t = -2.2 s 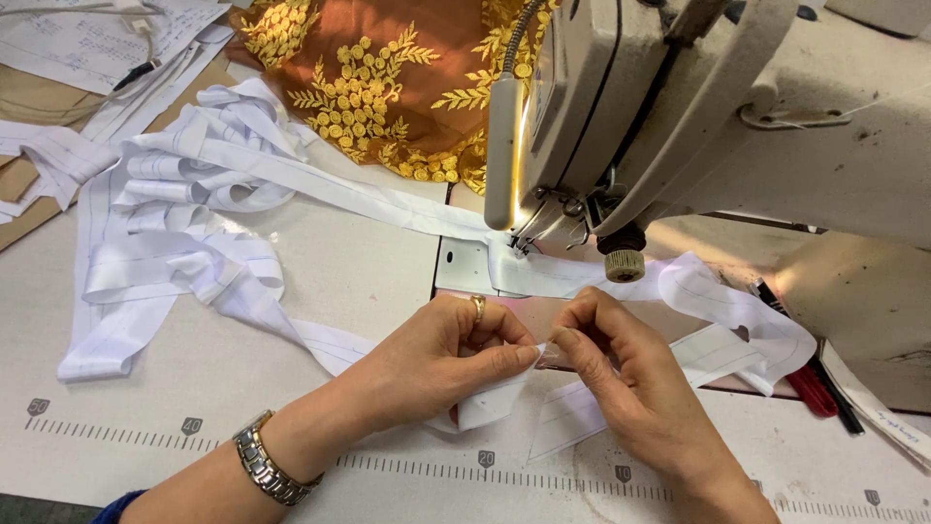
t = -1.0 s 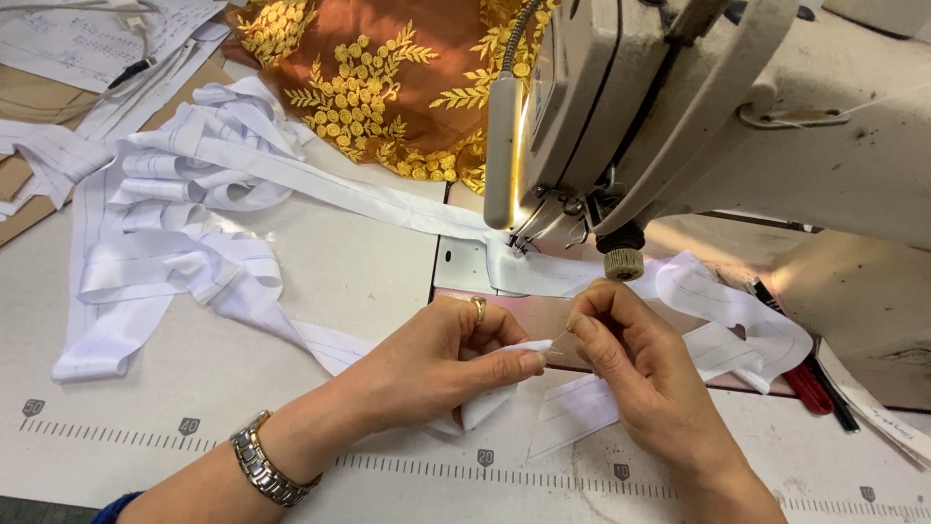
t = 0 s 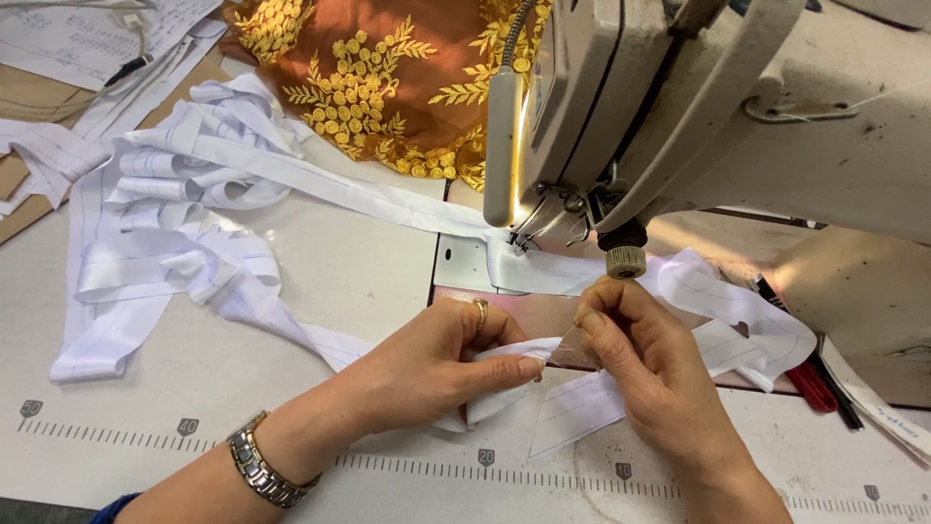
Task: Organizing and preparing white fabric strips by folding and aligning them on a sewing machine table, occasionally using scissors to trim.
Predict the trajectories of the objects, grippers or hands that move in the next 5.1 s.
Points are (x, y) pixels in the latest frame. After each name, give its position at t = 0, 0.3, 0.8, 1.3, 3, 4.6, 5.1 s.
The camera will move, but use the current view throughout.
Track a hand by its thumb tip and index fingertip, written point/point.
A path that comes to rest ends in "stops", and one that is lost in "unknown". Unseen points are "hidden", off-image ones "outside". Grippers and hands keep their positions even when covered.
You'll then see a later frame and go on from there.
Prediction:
long white fabric strip: (495, 396) (499, 398) (503, 369) (489, 352) (484, 330) (483, 313) (489, 317)
green-handled scissors: hidden hidden hidden hidden outside (615, 370) (613, 371)
left hand: (543, 364)/(502, 384) (541, 376)/(512, 393) (530, 339)/(526, 360) (517, 309)/(521, 318) (484, 318)/(483, 319) (473, 268)/(468, 281) (478, 273)/(481, 285)
right hand: (587, 316)/(582, 332) (607, 302)/(601, 319) (638, 286)/(631, 300) (584, 312)/(574, 283) outside (655, 466)/(654, 460) (672, 429)/(646, 447)

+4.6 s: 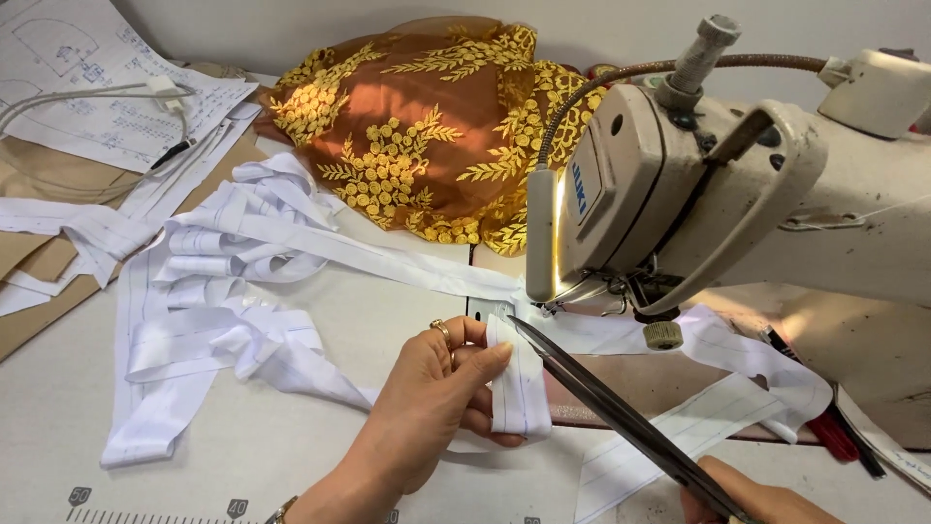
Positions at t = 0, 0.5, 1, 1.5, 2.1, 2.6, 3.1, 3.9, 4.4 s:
right hand: outside/(688, 523) (705, 491)/(677, 509) (699, 490)/(681, 522) (710, 519)/(685, 512) (687, 510)/(683, 519) (686, 506)/(687, 519) (682, 503)/(679, 518) stops

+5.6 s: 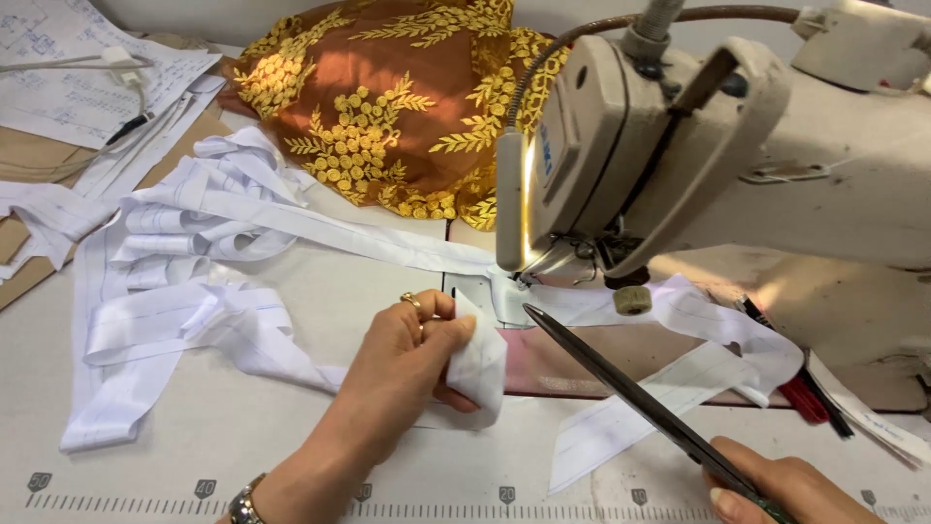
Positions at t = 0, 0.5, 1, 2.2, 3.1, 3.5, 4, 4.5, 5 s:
long white fabric strip: (479, 364) (480, 369) (429, 357) (501, 376) (502, 389) (481, 384) (406, 366) (485, 382) (516, 388)
green-handled scissors: (662, 419) outside outside outside stops
left hand: (472, 321)/(463, 325) (473, 325)/(472, 347) (426, 322)/(430, 332) (495, 333)/(494, 357) (495, 344)/(493, 370) (472, 344)/(473, 361) (408, 330)/(413, 348) (475, 342)/(476, 364) (543, 444)/(559, 426)
right hand: (698, 482)/(705, 498) outside outside (898, 422)/(906, 406) (710, 441)/(724, 448) outside outside outside (675, 443)/(679, 453)

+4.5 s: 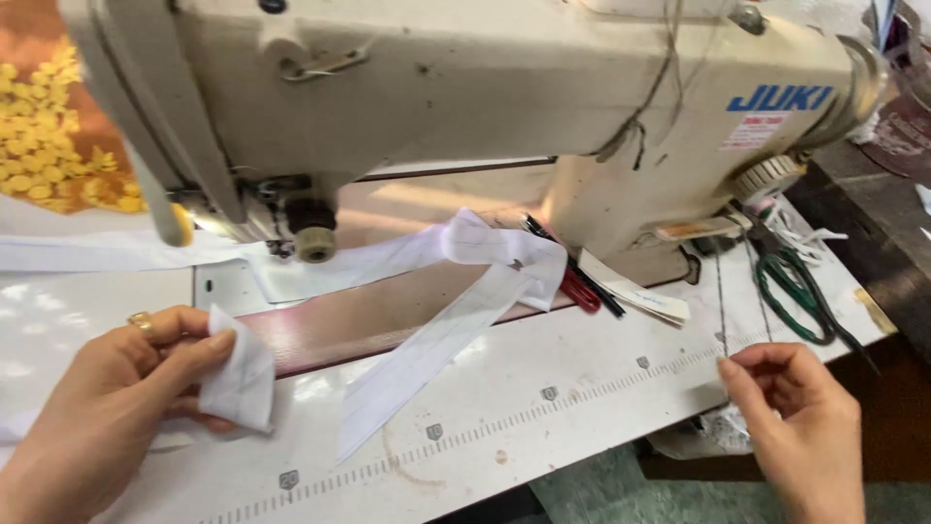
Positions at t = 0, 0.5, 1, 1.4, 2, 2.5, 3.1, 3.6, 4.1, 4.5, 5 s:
long white fabric strip: (239, 376) (168, 387) (191, 445) (200, 444) (58, 449) (235, 463) (267, 455) (297, 444) (267, 478) stops
white fabric strip: (498, 245) (498, 245) (498, 245) (498, 245) (498, 245) (498, 245) (498, 245) (498, 245) (501, 250) (468, 277) (433, 289)
left hand: (226, 336)/(237, 359) (268, 424)/(285, 400) (188, 447)/(200, 409) (171, 436)/(200, 392) (265, 462)/(277, 456) (260, 418)/(258, 398) (267, 496)/(307, 448) (295, 450)/(339, 406) (463, 286)/(470, 270) (400, 308)/(429, 278) (301, 374)/(306, 359)
right hand: (722, 364)/(733, 364) (423, 378)/(430, 385) (418, 394)/(426, 401) (414, 397)/(424, 403) (412, 398)/(425, 404) (412, 399)/(425, 404) (410, 401)/(420, 405) (434, 379)/(443, 388) (445, 346)/(447, 369) (427, 365)/(427, 369) (368, 426)/(390, 427)

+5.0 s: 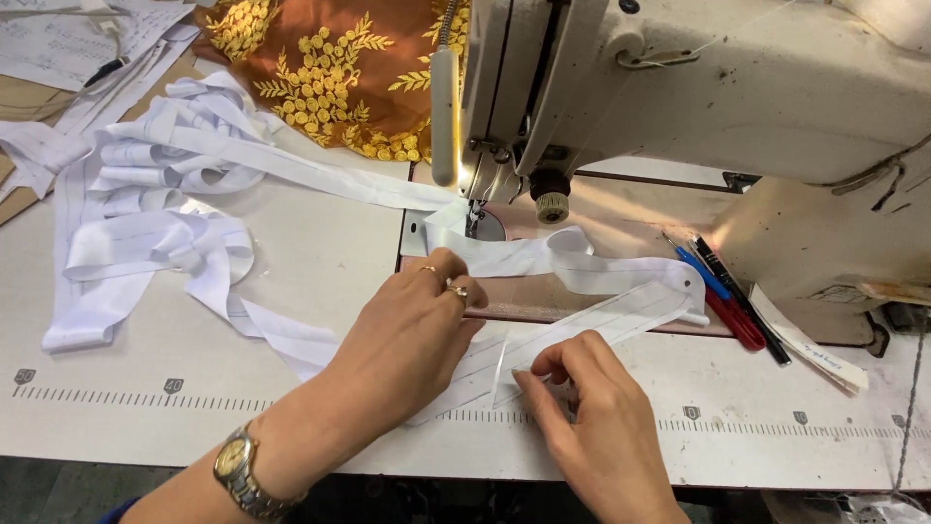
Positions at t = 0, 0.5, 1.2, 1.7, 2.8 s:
long white fabric strip: (465, 378) (344, 372) (374, 367) (527, 354) (530, 388)
white fabric strip: (611, 274) (616, 271) (620, 272) (619, 269) (471, 285)
left hand: (476, 316)/(479, 305) (495, 349)/(479, 343) (533, 350)/(527, 350) (542, 354)/(535, 325) (322, 238)/(371, 258)
right hand: (521, 377)/(539, 384) (521, 361)/(528, 366) (553, 360)/(548, 349) (560, 362)/(546, 350) (550, 363)/(547, 364)

